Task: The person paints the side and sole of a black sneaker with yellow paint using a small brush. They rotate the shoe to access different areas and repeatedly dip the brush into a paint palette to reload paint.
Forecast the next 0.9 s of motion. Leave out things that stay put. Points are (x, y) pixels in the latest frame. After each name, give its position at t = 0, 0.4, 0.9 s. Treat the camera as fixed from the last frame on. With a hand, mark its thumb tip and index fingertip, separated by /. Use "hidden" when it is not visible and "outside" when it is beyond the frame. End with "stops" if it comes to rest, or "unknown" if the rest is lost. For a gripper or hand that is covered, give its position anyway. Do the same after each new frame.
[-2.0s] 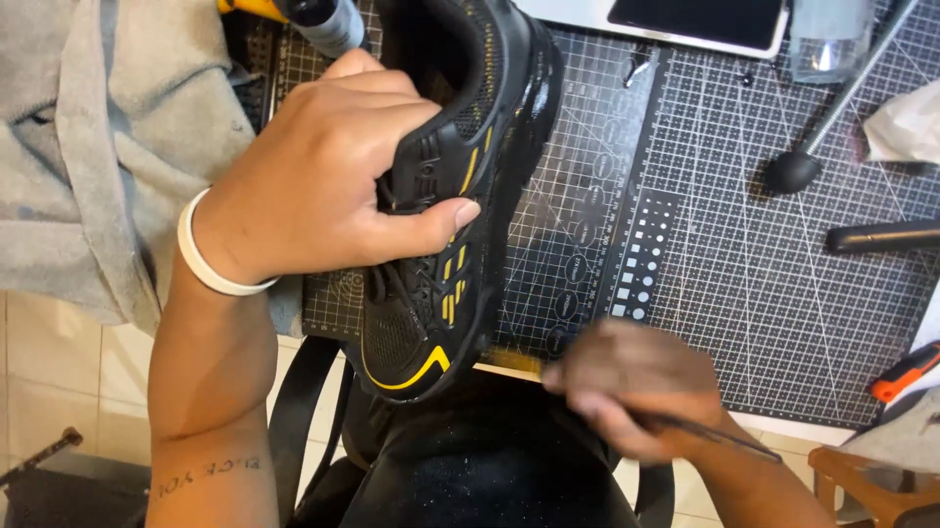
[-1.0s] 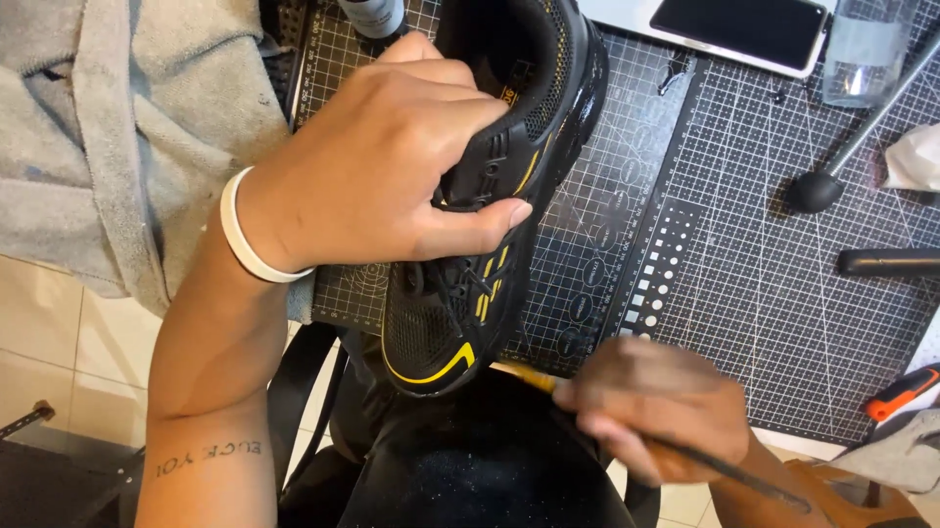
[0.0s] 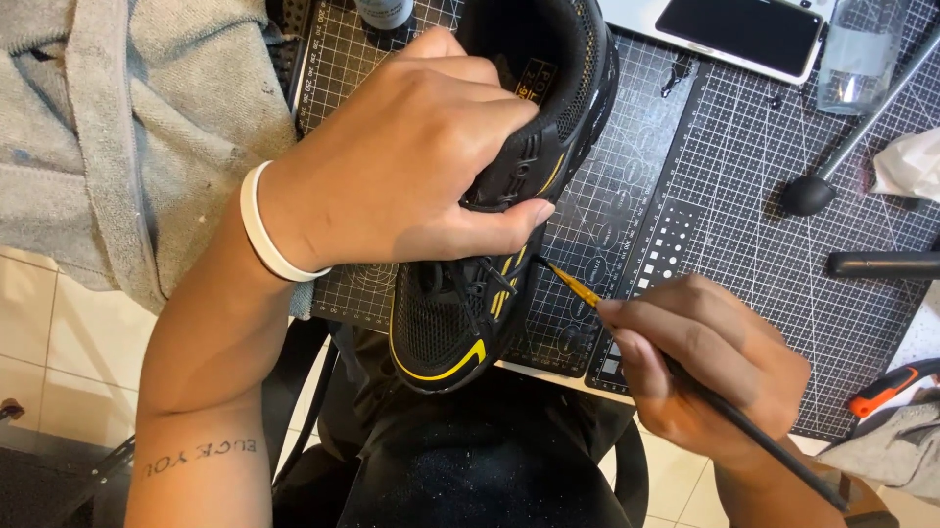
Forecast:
small paintbrush with black handle and gold ferrule: (687, 381) (640, 445) (626, 458)
right hand: (623, 329)/(609, 314) (579, 411)/(560, 390) (571, 428)/(554, 406)

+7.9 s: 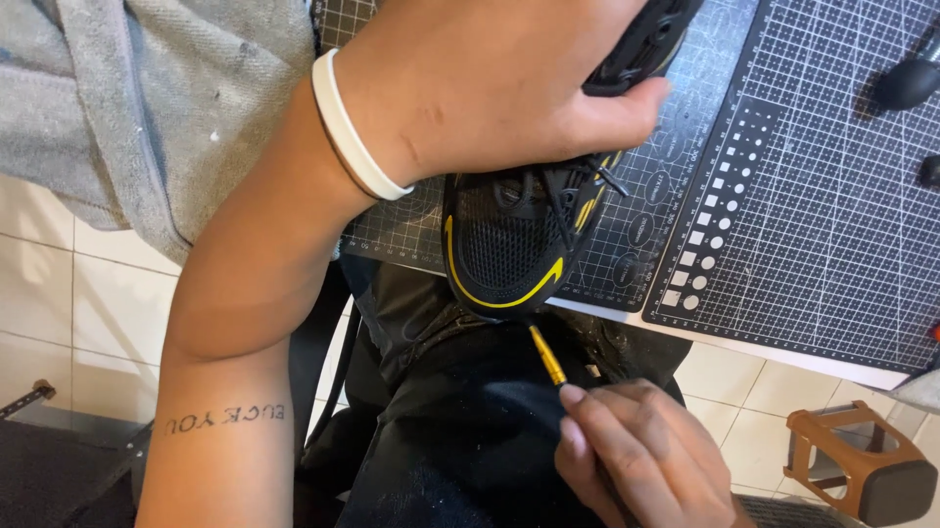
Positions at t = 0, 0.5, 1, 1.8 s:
black sneaker with yellow accents: hidden (568, 125) (578, 91) (597, 25)
small paintbrush with black handle and gold ferrule: (595, 443) (641, 419) (700, 434) outside
right hand: (563, 417)/(566, 397) (615, 385)/(614, 364) (713, 438)/(695, 405) outside

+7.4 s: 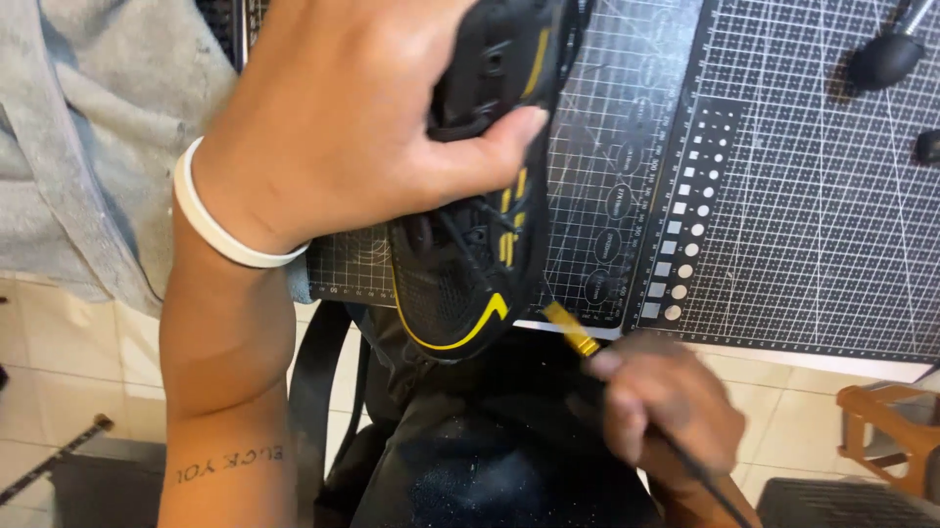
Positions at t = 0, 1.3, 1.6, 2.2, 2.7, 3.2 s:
black sneaker with yellow accents: hidden (498, 111) (508, 103) (522, 84) (511, 67) (483, 64)
small paintbrush with black handle and gold ferrule: (649, 418) (716, 380) (739, 350) (780, 239) (851, 44) outside
right hand: (617, 403)/(598, 384) (660, 349)/(632, 348) (673, 321)/(640, 308) (701, 208)/(659, 227) (763, 14)/(723, 11) outside

